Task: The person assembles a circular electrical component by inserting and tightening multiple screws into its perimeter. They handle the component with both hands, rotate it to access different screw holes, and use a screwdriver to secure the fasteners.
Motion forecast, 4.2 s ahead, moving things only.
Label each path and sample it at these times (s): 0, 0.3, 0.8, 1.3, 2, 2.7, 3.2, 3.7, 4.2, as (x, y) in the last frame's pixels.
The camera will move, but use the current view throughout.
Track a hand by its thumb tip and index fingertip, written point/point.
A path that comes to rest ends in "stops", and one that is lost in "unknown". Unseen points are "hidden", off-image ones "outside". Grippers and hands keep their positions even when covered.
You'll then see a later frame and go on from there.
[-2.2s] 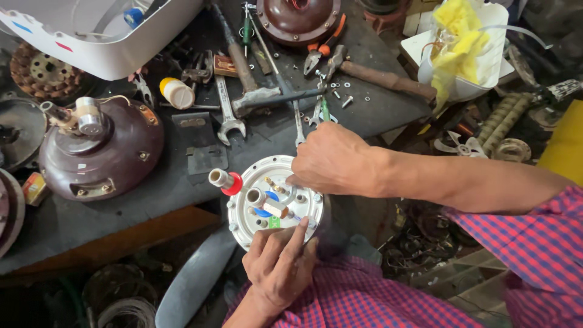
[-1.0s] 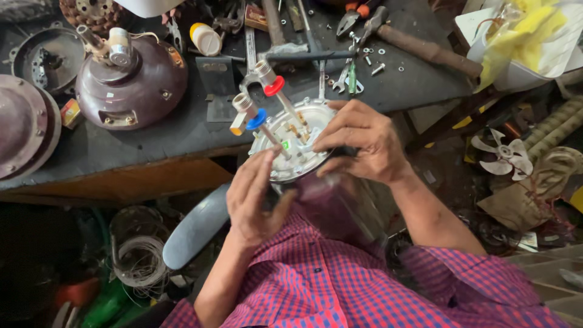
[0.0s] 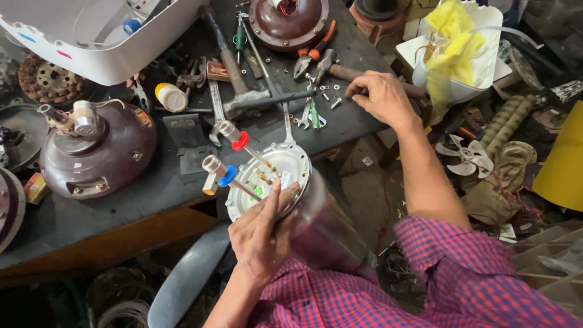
steel water heater tank with white flange and pipes: (293, 202) (296, 201) (290, 198) (291, 199) (283, 194) (283, 192) (283, 194) (281, 195) (274, 215)
small silver nut: (351, 97) hidden hidden hidden (306, 190) (306, 196) (304, 194) (303, 192) (302, 190)
left hand: (289, 209)/(276, 179) (289, 210)/(279, 179) (292, 204)/(276, 172) (294, 200)/(276, 169) (298, 199)/(280, 171) (299, 201)/(285, 174) (295, 206)/(283, 174) (292, 210)/(275, 166) (282, 212)/(262, 166)
right hand: (355, 98)/(352, 92) (325, 87)/(325, 78) (326, 86)/(321, 77) (339, 105)/(333, 98) (305, 193)/(311, 184) (310, 202)/(313, 187) (300, 204)/(310, 192) (303, 199)/(312, 190) (301, 193)/(306, 187)

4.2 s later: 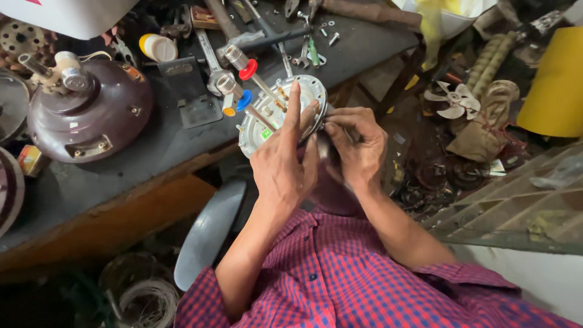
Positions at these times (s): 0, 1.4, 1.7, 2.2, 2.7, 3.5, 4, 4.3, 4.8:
steel water heater tank with white flange and pipes: (305, 141) (299, 147) stops
left hand: (311, 141)/(291, 85) (316, 134)/(294, 88) (315, 132)/(293, 86) (316, 129)/(289, 86) (307, 143)/(286, 86) stops

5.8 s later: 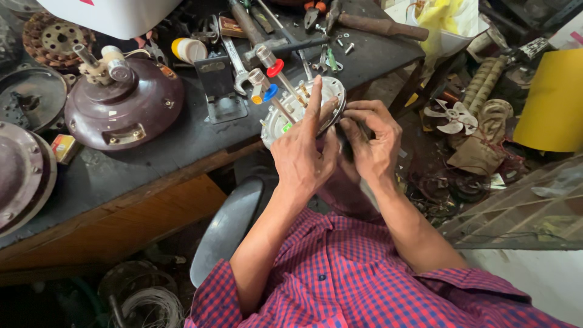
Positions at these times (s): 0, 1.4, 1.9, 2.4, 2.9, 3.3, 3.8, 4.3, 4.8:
steel water heater tank with white flange and pipes: (321, 139) (320, 139) (320, 140) (321, 139) (324, 140) (328, 138) (337, 137) (345, 136) (342, 119)
left hand: (328, 135)/(314, 79) (325, 137)/(308, 79) (327, 136)/(308, 79) (327, 138)/(309, 79) (331, 135)/(314, 79) (334, 137)/(322, 84) (344, 133)/(338, 89) (337, 134)/(323, 85) (337, 129)/(329, 88)
right hand: (339, 119)/(343, 111) (341, 117)/(344, 110) (337, 124)/(342, 114) (336, 127)/(344, 116) (342, 127)/(346, 115) (345, 128)/(350, 117) (345, 128)/(350, 119) (373, 71)/(372, 63) (359, 46)/(361, 37)

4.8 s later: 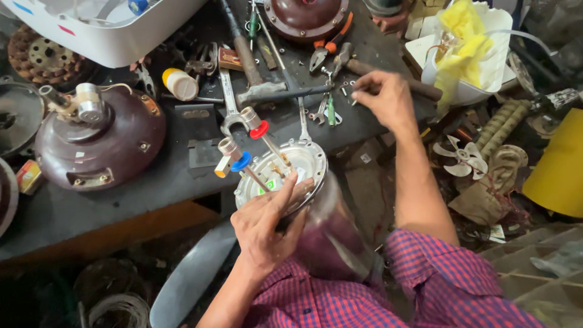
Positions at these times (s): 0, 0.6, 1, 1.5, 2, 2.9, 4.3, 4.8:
steel water heater tank with white flange and pipes: (305, 202) (303, 197) (305, 200) (300, 200) (295, 201) (293, 199) (285, 199) (285, 199)
silver hex bolt: (353, 100) (361, 81) (358, 78) hidden hidden hidden (336, 96) (335, 93)
left hand: (301, 205)/(292, 172) (301, 217)/(295, 172) (297, 220)/(297, 176) (278, 214)/(276, 178) (225, 185)/(209, 165) (283, 205)/(286, 160) (224, 169)/(218, 141) (218, 151)/(215, 126)
right hand: (354, 95)/(358, 86) (353, 86)/(352, 78) (349, 85)/(348, 77) (341, 86)/(337, 81) (339, 80)/(333, 77) (339, 81)/(333, 78) (345, 94)/(343, 93) (347, 91)/(341, 88)

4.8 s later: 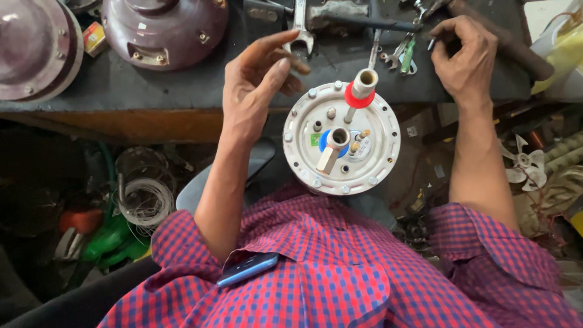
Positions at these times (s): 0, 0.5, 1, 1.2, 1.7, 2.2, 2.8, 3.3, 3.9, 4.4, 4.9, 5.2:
steel water heater tank with white flange and pipes: (341, 140) (341, 140) (343, 140) (347, 139) (350, 150) (355, 145) (368, 137) (352, 150) (340, 156) (307, 156) (302, 156) (302, 156)
silver hex bolt: (431, 44) (430, 39) (456, 30) (468, 28) (459, 38) (460, 43) (393, 184) (353, 190) (358, 198) (336, 179) (315, 183) (315, 186)
left hand: (287, 63)/(294, 33) (249, 118)/(251, 93) (294, 141)/(290, 94) (300, 133)/(304, 100) (294, 153)/(303, 130) (303, 153)/(307, 124) (326, 151)/(319, 106) (331, 145)/(301, 63) (319, 115)/(336, 67) (294, 143)/(269, 87) stops
right hand: (447, 46)/(441, 40) (443, 45)/(433, 33) (466, 39)/(466, 24) (468, 55)/(471, 40) (458, 46)/(466, 35) (464, 52)/(471, 36) (396, 191)/(394, 174) (359, 203)/(360, 182) (367, 208)/(368, 182) (336, 192)/(344, 177) (312, 190)/(326, 184) (311, 188)/(334, 173)

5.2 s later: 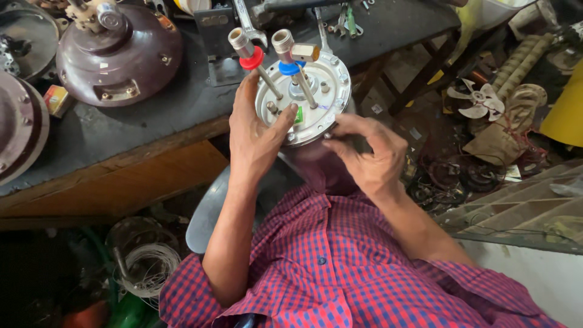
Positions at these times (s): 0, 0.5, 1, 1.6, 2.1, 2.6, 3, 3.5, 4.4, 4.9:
steel water heater tank with white flange and pipes: (308, 111) (308, 113) (310, 111) (324, 105) (340, 93) (342, 87) (341, 77) (341, 78) (342, 79) (345, 83)
small silver nut: (379, 5) (379, 5) (379, 5) (379, 5) (383, 10) (378, 39) (372, 74) (368, 87) hidden hidden
left hand: (292, 111)/(255, 71) (295, 112)/(256, 71) (338, 149)/(267, 93) (344, 141)/(319, 117) (351, 127)/(345, 101) (358, 113)/(367, 85) (380, 93)/(374, 63) (380, 94)/(373, 64) (374, 98)/(372, 71) (374, 110)/(373, 84)
right hand: (325, 140)/(340, 116) (325, 136)/(317, 132) (333, 127)/(338, 126) (414, 28)/(414, 12) (386, 10)/(385, 2) outside (388, 73)/(384, 62) (387, 86)/(378, 78) (388, 89)/(379, 78) (396, 90)/(383, 86)

